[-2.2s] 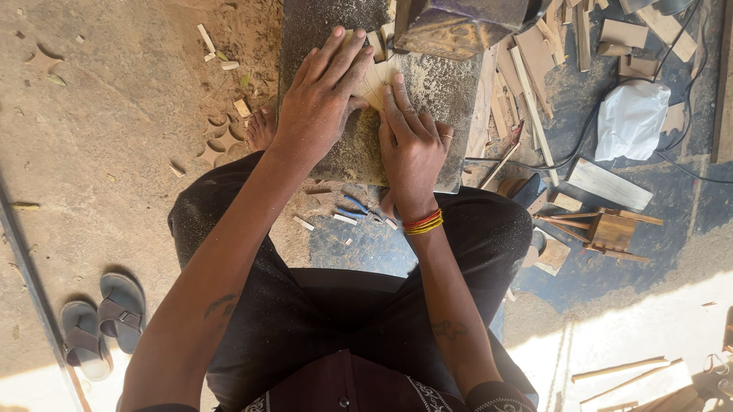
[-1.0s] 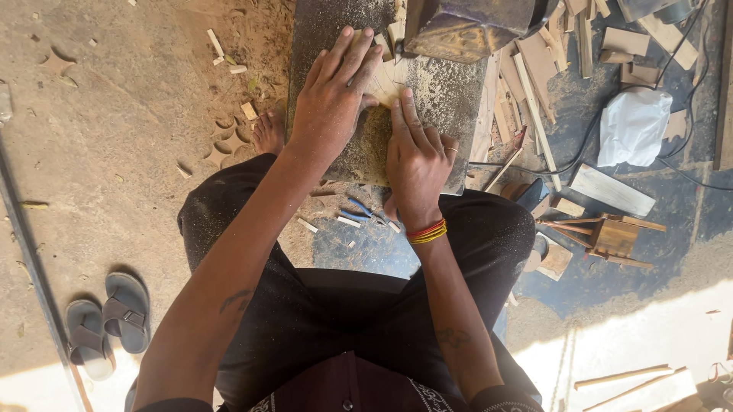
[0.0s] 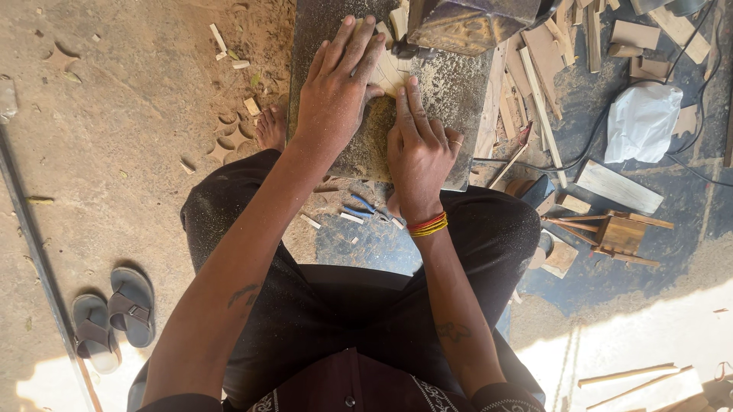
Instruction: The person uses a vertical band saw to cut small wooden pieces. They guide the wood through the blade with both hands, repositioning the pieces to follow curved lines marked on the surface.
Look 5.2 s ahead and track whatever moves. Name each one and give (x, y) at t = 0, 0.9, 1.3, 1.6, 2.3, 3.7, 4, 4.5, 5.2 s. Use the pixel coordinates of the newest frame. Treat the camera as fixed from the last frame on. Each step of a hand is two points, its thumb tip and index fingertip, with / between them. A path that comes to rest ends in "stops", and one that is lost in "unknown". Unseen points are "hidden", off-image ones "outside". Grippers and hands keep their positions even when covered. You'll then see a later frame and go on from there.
pale notched wooden piece with pencil lines: (387, 70) (386, 65) (387, 62) (386, 62) (371, 97) (369, 90) (384, 111) (393, 92) (400, 83)
left hand: (381, 92)/(381, 36) (382, 87)/(382, 30) (382, 84)/(380, 28) (383, 84)/(380, 29) (382, 120)/(362, 53) (350, 93)/(347, 50) (377, 136)/(359, 95) (376, 112)/(376, 83) (380, 102)/(385, 82)
right hand: (409, 121)/(402, 95) (408, 116)/(402, 87) (406, 116)/(401, 87) (407, 116)/(402, 85) (427, 55)/(444, 46) (422, 143)/(437, 123) (412, 115)/(416, 90) (382, 122)/(416, 77) (386, 110)/(419, 65)

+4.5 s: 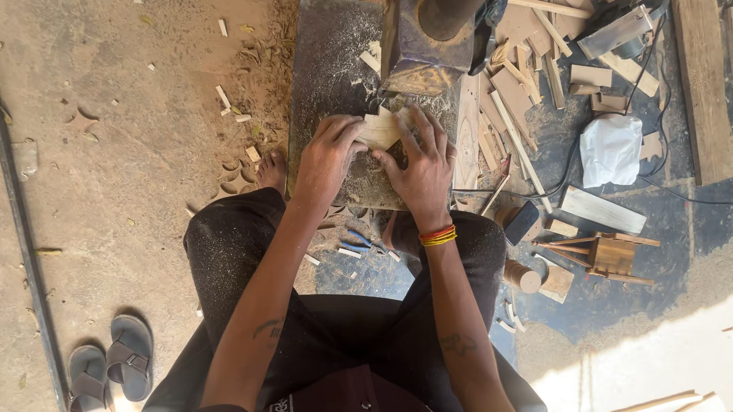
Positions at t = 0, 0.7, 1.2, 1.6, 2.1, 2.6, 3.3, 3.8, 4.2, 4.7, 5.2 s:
pale notched wooden piece with pencil lines: (378, 130) (383, 122) (385, 122) (385, 123) (385, 121) (385, 118) (385, 117) (386, 112) stops
left hand: (364, 148)/(363, 124) (367, 140)/(370, 122) (368, 141)/(371, 126) (367, 141)/(372, 125) (367, 136)/(372, 128) (368, 131)/(371, 124) (367, 129)/(372, 117) (367, 126)/(372, 114) (369, 123)/(372, 110) stops
right hand: (369, 157)/(396, 117) (373, 146)/(398, 107) (375, 145)/(400, 108) (376, 145)/(401, 108) (378, 142)/(402, 105) (377, 139)/(403, 105) (376, 137)/(404, 103) (376, 134)/(405, 103) (376, 131)/(406, 100) stops

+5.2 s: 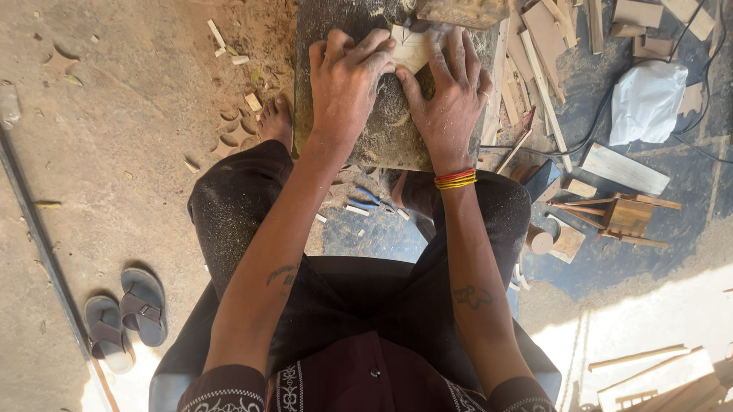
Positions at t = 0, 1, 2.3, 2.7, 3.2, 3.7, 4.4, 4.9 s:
pale notched wooden piece with pencil lines: (408, 50) (380, 84) (369, 49) (370, 43) (372, 48) (372, 44) (372, 41) (371, 38)
left hand: (387, 64)/(390, 53) (362, 114)/(363, 84) (363, 74)/(374, 30) (359, 66)/(373, 23) (365, 71)/(371, 28) (365, 68)/(371, 24) stops
right hand: (396, 72)/(430, 37) (392, 121)/(407, 96) (387, 109)/(373, 69) (388, 106)/(372, 64) (390, 109)/(373, 64) (389, 109)/(374, 62) stops

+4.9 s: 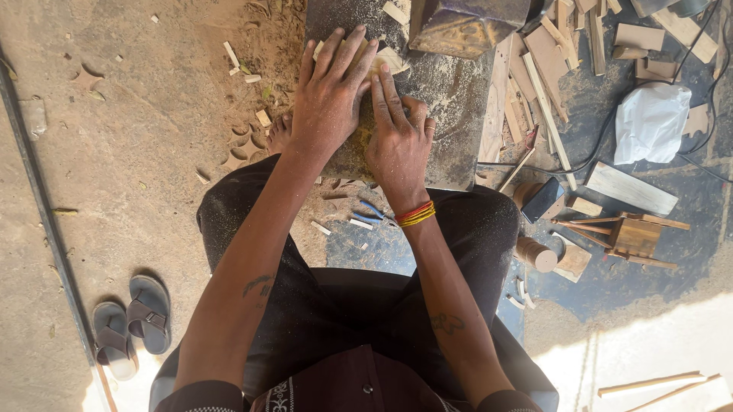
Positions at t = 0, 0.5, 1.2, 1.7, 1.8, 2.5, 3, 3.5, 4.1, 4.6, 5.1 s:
pale notched wooden piece with pencil lines: (373, 61) (359, 96) (389, 94) (392, 98) (394, 100) (400, 93) (401, 88) (406, 88) (404, 82) stops
left hand: (367, 84)/(372, 43) (352, 109)/(356, 68) (385, 123)/(378, 71) (387, 124)/(379, 71) (386, 125)/(380, 75) (389, 118)/(389, 72) (394, 117)/(393, 70) (400, 115)/(393, 66) (397, 111)/(393, 63) (389, 107)/(391, 62) (393, 105)/(393, 58)
right hand: (390, 122)/(377, 78) (391, 136)/(374, 111) (392, 139)/(406, 108) (400, 139)/(413, 111) (394, 140)/(418, 107) (400, 128)/(413, 98) (405, 124)/(416, 93) (412, 122)/(420, 90) (410, 119)/(420, 86) (402, 117)/(415, 87) (404, 112)/(416, 82)

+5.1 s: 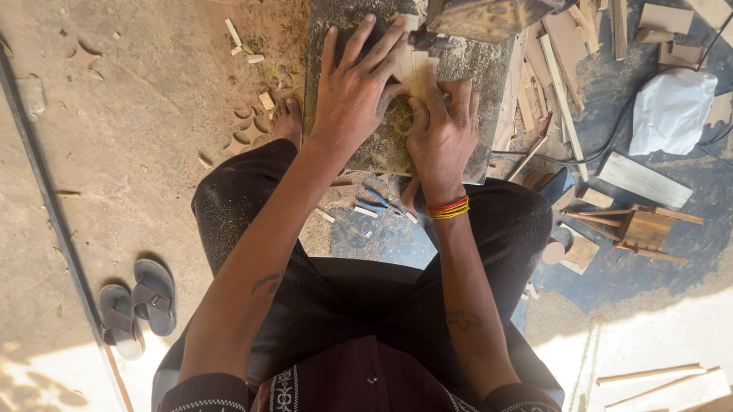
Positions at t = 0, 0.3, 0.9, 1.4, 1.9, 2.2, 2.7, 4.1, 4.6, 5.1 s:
pale notched wooden piece with pencil lines: (415, 63) (413, 63) (415, 61) (415, 61) (415, 57) (416, 55) (415, 51) (409, 42) (409, 39) (408, 36)
left hand: (402, 92)/(404, 40) (404, 92)/(405, 42) (401, 86)/(405, 35) (400, 85)/(406, 33) (400, 82)/(407, 30) (402, 79)/(409, 26) (400, 75)/(404, 24) (398, 64)/(413, 5) (396, 59)/(414, 3) (397, 55)/(408, 7)
right hand: (415, 100)/(428, 68) (416, 101)/(429, 70) (413, 99)/(428, 67) (413, 107)/(427, 67) (414, 108)/(431, 65) (415, 105)/(432, 61) (414, 102)/(430, 58) (411, 92)/(430, 51) (410, 89)/(430, 49) (410, 84)/(431, 49)

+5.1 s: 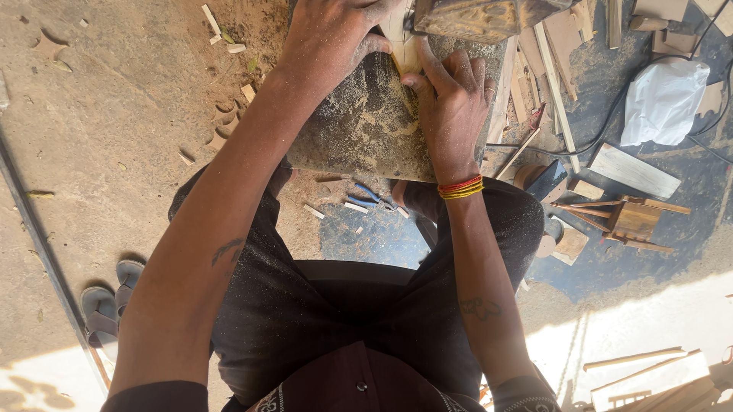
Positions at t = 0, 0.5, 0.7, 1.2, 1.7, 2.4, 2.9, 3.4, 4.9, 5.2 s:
pale notched wooden piece with pencil lines: (397, 27) (403, 37) (404, 40) (405, 35) (405, 30) (405, 24) (403, 22) (403, 20) (401, 24) (400, 29)
left hand: (386, 47)/outside (395, 62)/(405, 6) (393, 76)/(398, 19) (392, 70)/(404, 11) (389, 67)/(408, 4) (388, 62)/outside (384, 54)/outside (386, 50)/outside (376, 61)/(399, 2) (376, 51)/(403, 1)
right hand: (400, 79)/(422, 42) (400, 74)/(425, 41) (400, 75)/(422, 54) (431, 119)/(428, 84) (433, 127)/(424, 68) (426, 126)/(427, 63) (422, 124)/(425, 56) (420, 123)/(425, 55) (417, 126)/(415, 60) (420, 127)/(417, 61)

